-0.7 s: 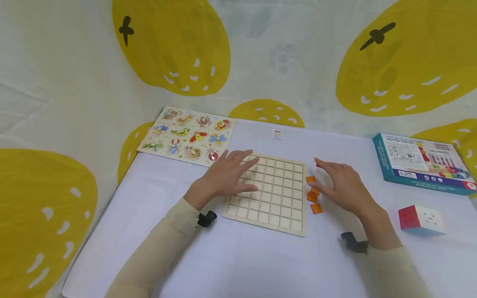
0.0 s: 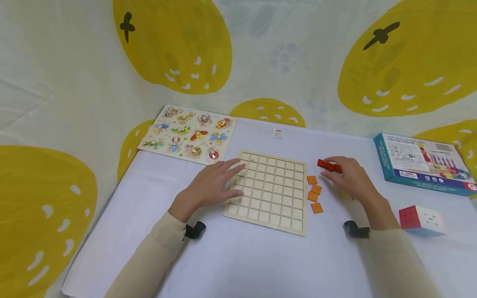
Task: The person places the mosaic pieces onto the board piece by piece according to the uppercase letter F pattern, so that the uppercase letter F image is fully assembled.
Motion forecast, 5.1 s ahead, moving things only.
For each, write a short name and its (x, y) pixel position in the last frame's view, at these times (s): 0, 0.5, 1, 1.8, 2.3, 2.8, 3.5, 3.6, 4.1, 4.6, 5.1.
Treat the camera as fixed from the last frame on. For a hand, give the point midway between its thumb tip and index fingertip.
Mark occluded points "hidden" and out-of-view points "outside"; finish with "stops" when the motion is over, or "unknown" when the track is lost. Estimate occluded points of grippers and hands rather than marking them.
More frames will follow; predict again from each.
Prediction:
red square mosaic tile: (322, 163) (321, 164) (320, 164) (322, 163) (319, 155) (307, 159) (281, 163) (279, 163) (269, 166) (264, 168) (264, 168)
left hand: (249, 179) (240, 184) (237, 188) (240, 190) unknown
right hand: (328, 169) (326, 166) (328, 167) (329, 163) (327, 157) (312, 158) (287, 164) (286, 164) (274, 167) (269, 170) (269, 170)

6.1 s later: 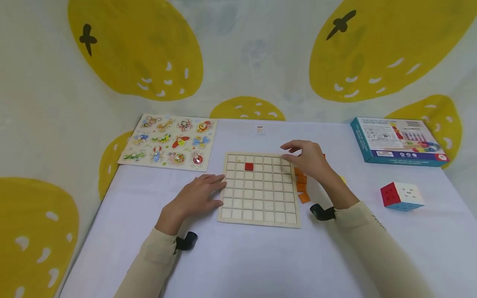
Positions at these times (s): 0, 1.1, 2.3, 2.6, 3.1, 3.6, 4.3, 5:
red square mosaic tile: hidden (313, 157) (302, 153) (288, 156) (269, 162) (261, 167) stops
right hand: (287, 153) (319, 158) (306, 154) (293, 157) (274, 163) (265, 167) stops

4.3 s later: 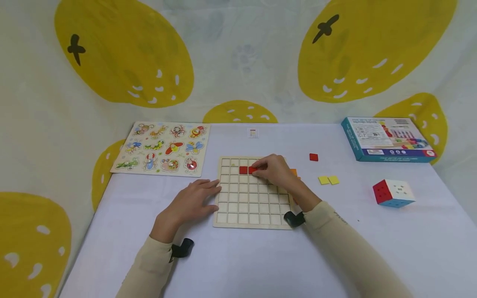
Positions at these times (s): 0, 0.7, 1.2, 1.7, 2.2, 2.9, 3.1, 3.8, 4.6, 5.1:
right hand: (256, 172) (256, 172) (257, 172) (258, 173) (265, 164) (310, 152) (315, 156) (320, 159) (321, 159) (317, 156)

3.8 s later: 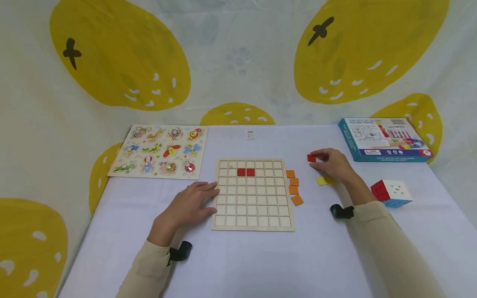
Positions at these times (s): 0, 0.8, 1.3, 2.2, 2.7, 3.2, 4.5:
red square mosaic tile: (312, 158) (315, 157) (310, 156) (276, 169) (263, 171) stops
right hand: (318, 160) (319, 159) (315, 157) (280, 169) (267, 172) stops

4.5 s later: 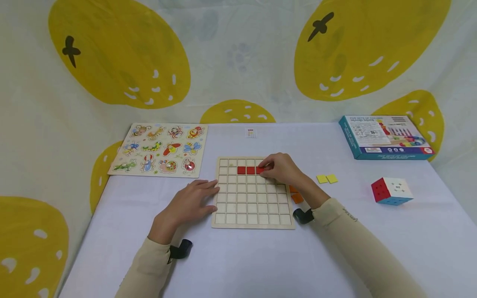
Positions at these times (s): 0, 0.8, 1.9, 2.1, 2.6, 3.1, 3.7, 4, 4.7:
orange square mosaic tile: (291, 172) (291, 172) (292, 172) (292, 172) (295, 163) (292, 161) (273, 165) (259, 169) (243, 179)
right hand: (265, 172) (288, 171) (296, 173) (296, 173) (302, 163) (297, 162) (279, 166) (264, 169) (248, 180)

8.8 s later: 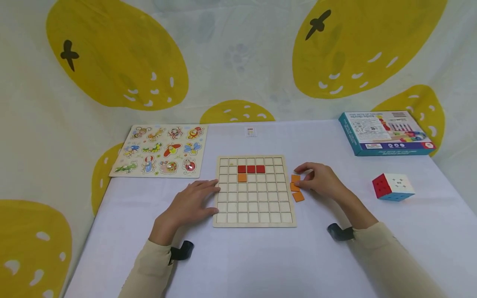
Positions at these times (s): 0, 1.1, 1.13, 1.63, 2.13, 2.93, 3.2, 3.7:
orange square mosaic tile: (295, 179) (298, 180) (298, 180) (298, 175) (290, 168) (266, 172) (256, 176) (244, 182)
right hand: (301, 179) (301, 182) (301, 181) (301, 176) (296, 169) (271, 174) (262, 178) (249, 185)

